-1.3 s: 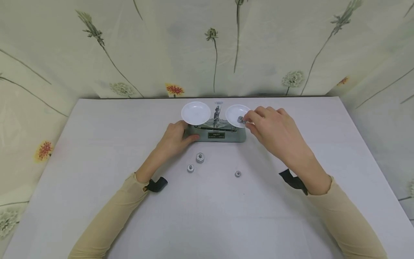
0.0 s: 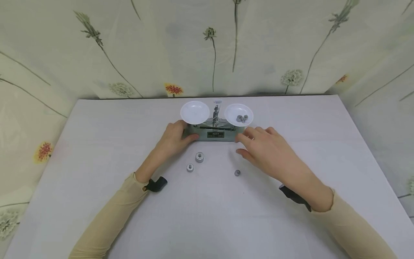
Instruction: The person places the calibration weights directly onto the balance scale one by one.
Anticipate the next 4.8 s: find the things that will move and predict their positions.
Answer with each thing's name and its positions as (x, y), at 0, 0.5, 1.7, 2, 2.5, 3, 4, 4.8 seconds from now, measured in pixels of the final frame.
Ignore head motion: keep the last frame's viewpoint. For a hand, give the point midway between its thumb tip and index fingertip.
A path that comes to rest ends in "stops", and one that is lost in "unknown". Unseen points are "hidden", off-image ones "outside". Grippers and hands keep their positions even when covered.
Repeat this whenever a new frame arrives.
small steel calibration weight: (237, 173) (237, 173) (235, 172) (235, 172) (234, 166) (234, 161) (234, 139) (236, 123)
right hand: (246, 147) (243, 161) (244, 171) (245, 173) (244, 166) (242, 161) (240, 141) (242, 127)

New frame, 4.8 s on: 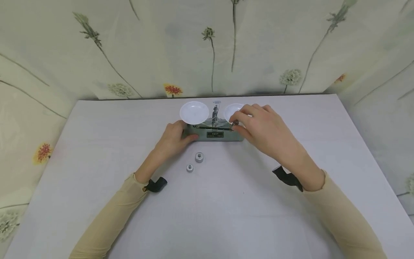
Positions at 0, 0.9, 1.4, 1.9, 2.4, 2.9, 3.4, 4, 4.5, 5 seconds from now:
left hand: (203, 133) (203, 133) (202, 132) (203, 131) (203, 131) (203, 131) (202, 130) (198, 130) (194, 128) (194, 128)
right hand: (241, 126) (237, 119) (237, 119) (237, 119) (239, 119) (240, 118) (247, 113) (255, 119) (248, 129) (243, 128)

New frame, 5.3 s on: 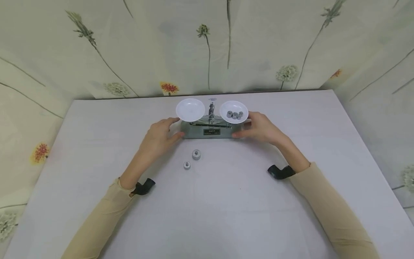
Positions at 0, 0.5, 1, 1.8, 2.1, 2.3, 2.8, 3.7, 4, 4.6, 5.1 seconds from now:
large steel calibration weight: (196, 155) (196, 155) (196, 155) (196, 155) (196, 155) (197, 153) (197, 153) (197, 154) (197, 154) (197, 151) (194, 146)
left hand: (190, 127) (191, 128) (194, 137) (207, 152) (208, 153) (209, 154) (208, 155) (209, 156) (208, 156) (208, 154) (205, 148)

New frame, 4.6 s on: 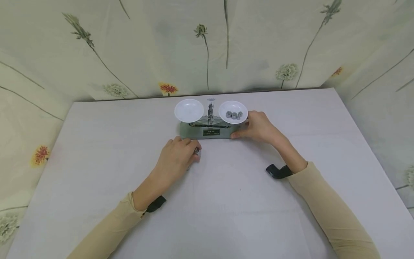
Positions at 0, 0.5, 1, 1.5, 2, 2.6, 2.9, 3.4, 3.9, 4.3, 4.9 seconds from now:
large steel calibration weight: (197, 152) (193, 147) (190, 139) (185, 128) (183, 117) (183, 109) (183, 108) (184, 109) stops
left hand: (207, 154) (205, 148) (202, 141) (197, 131) (196, 120) (196, 113) (196, 112) (197, 112) stops

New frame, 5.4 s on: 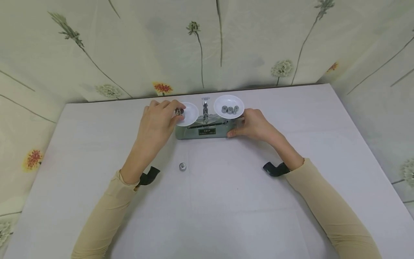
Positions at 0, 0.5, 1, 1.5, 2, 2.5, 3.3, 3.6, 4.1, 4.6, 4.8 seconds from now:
left hand: (192, 115) (191, 112) (198, 116) (209, 143) (202, 170) (199, 168) (194, 165) (194, 164) (193, 164) (193, 161) (195, 158)

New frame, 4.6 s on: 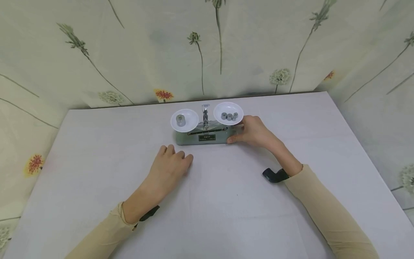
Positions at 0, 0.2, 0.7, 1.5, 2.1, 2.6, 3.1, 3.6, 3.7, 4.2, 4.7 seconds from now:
medium steel calibration weight: hidden hidden (189, 156) (179, 128) (180, 120) (190, 119) (194, 118) (193, 119) stops
left hand: (193, 166) (195, 163) (197, 155) (189, 130) (192, 122) (202, 120) stops

